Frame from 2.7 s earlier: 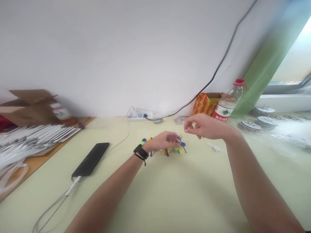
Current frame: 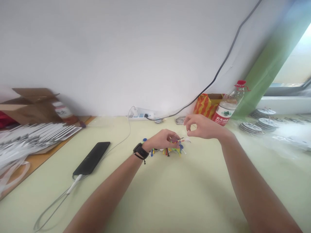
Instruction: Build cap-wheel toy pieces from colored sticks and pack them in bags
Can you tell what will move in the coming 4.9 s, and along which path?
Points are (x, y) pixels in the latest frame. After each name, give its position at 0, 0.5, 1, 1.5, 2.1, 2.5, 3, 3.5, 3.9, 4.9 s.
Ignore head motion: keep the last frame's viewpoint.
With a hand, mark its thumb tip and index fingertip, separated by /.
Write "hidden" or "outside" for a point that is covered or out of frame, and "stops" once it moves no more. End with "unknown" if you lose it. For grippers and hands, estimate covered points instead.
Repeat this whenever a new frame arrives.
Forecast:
clear plastic bag of colored toy pieces: (178, 146) (178, 146) (179, 144) (178, 160) (170, 175) (171, 172) (170, 170) (169, 168) (169, 172) (170, 167)
assembled white cap-and-stick piece: (187, 138) (182, 138) (181, 134) (179, 157) (172, 175) (173, 170) (171, 168) (171, 166) (171, 169) (172, 165)
left hand: (181, 148)/(181, 143) (183, 151)/(181, 146) (187, 141)/(183, 141) (180, 149)/(176, 151) (174, 168)/(160, 169) (167, 155)/(165, 158) (163, 150)/(164, 147) (164, 153)/(163, 148) stops
right hand: (189, 134)/(191, 135) (182, 135)/(183, 137) (182, 131)/(180, 132) (185, 138)/(180, 120) (179, 151)/(177, 144) (176, 157)/(173, 145) (178, 152)/(175, 149) (179, 151)/(177, 150) (175, 154)/(174, 153) (178, 152)/(175, 149)

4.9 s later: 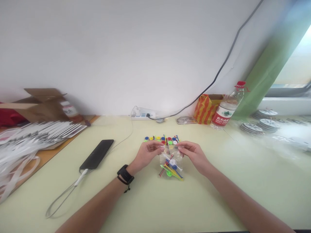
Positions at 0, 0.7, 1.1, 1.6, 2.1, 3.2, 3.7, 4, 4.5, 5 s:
clear plastic bag of colored toy pieces: (171, 164) (170, 164) (171, 163) (171, 163) (170, 163) (181, 181) (204, 132) (209, 131) stops
assembled white cap-and-stick piece: (173, 162) (172, 161) (172, 159) (172, 159) (172, 158) (182, 175) (207, 133) hidden hidden hidden
left hand: (165, 150)/(165, 147) (164, 150)/(165, 144) (164, 150)/(165, 148) (165, 150)/(164, 151) (165, 151)/(165, 147) (175, 165)/(170, 168) (176, 166)/(172, 175) (175, 164)/(172, 174) (176, 165)/(172, 174) (175, 167)/(173, 171)
right hand: (179, 149)/(176, 147) (177, 150)/(175, 147) (179, 148)/(176, 148) (176, 151)/(176, 151) (178, 151)/(175, 150) (182, 165)/(181, 169) (214, 130)/(212, 128) (207, 140)/(204, 140) (203, 142)/(202, 135) (186, 148)/(182, 145)

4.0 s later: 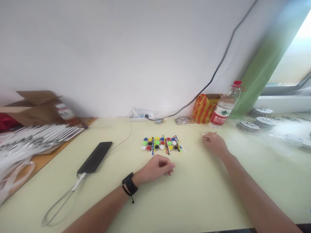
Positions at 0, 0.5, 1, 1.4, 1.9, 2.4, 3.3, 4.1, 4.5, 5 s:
black stick: (178, 144) (178, 144) (178, 144) (178, 146) (181, 145) (182, 144) (183, 144) (185, 141) (188, 138) (189, 137)
left hand: (175, 165)/(172, 175) (176, 166)/(172, 174) (175, 168)/(174, 172) (170, 161)/(173, 158) (170, 162)/(174, 159) (170, 161)/(173, 159) (170, 161)/(173, 159) (170, 161)/(172, 161) stops
right hand: (206, 139)/(203, 139) (202, 141)/(201, 135) (186, 148)/(182, 145) (183, 149)/(178, 148) (181, 150)/(178, 147) (182, 149)/(176, 143) (186, 145)/(183, 146) (187, 142)/(186, 144) (189, 139)/(188, 141) (191, 140)/(188, 133)

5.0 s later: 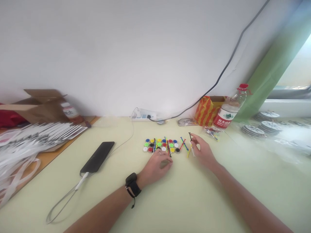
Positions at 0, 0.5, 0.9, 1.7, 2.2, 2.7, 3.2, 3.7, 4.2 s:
black stick: (191, 140) (190, 147) (184, 155) (179, 159) (178, 153) (170, 158) (169, 162) (169, 162) (173, 159)
black cap wheel: (177, 150) (177, 150) (179, 154) (173, 159) (170, 155) (171, 157) (171, 160) (171, 160) (171, 155)
left hand: (171, 164)/(174, 165) (171, 164)/(174, 165) (171, 164)/(174, 162) (177, 164)/(178, 158) (173, 160)/(173, 154) (175, 163)/(176, 158) (174, 163)/(174, 159) (174, 165)/(173, 161) (171, 158)/(170, 154)
right hand: (193, 143)/(190, 136) (189, 148)/(184, 148) (182, 157)/(178, 157) (178, 162)/(173, 161) (183, 153)/(178, 150) (178, 160)/(174, 159) (176, 162)/(176, 158) (177, 158)/(176, 155) (181, 155)/(175, 149)

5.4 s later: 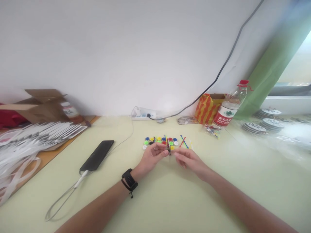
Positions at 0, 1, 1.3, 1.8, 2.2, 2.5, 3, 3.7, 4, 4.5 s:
black stick: (170, 153) (193, 137) (202, 142) stops
black cap wheel: (170, 152) (192, 138) (202, 144) (203, 143) hidden hidden hidden hidden hidden hidden
white stick: (192, 147) (192, 147) (192, 147) (192, 147) (192, 147) (192, 147) (193, 139) (186, 142) stops
left hand: (169, 152)/(167, 149) (174, 161)/(175, 156) (175, 162)/(175, 160) (175, 162)/(174, 161) (175, 163)/(174, 162) (175, 163)/(175, 163) (175, 163)/(175, 164) stops
right hand: (175, 155)/(176, 161) (193, 140)/(194, 145) (204, 140)/(206, 144) (201, 144)/(203, 146) (194, 147)/(193, 148) (194, 147)/(190, 146) (195, 144)/(194, 144) (191, 145)/(187, 146) (191, 144)/(187, 144) (188, 143)/(185, 145)

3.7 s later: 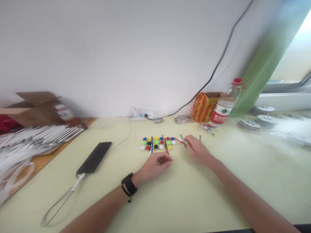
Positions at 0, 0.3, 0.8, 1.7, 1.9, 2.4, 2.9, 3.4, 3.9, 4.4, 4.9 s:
white stick: (183, 141) (183, 141) (180, 142) (183, 147) (178, 153) (175, 159) (166, 158) (165, 159) (164, 158) (165, 159) (167, 160)
white cap wheel: (173, 142) (173, 142) (173, 142) (178, 148) (174, 155) (170, 160) (168, 159) (167, 156) (167, 155) (168, 157) (168, 159)
left hand: (173, 163)/(172, 164) (173, 163)/(172, 164) (173, 163)/(173, 164) (172, 162)/(173, 159) (172, 165)/(172, 156) (171, 164)/(171, 164) (173, 163)/(172, 160) (171, 160)/(171, 157) (171, 160)/(171, 156) (169, 160)/(171, 157) (171, 163)/(170, 161)
right hand: (188, 144)/(184, 145) (188, 143)/(184, 143) (185, 142)/(182, 144) (189, 146)/(187, 151) (186, 152)/(186, 158) (184, 159)/(182, 164) (172, 162)/(173, 161) (172, 159)/(172, 160) (173, 157)/(173, 157) (172, 159)/(171, 157) (173, 158)/(172, 155)

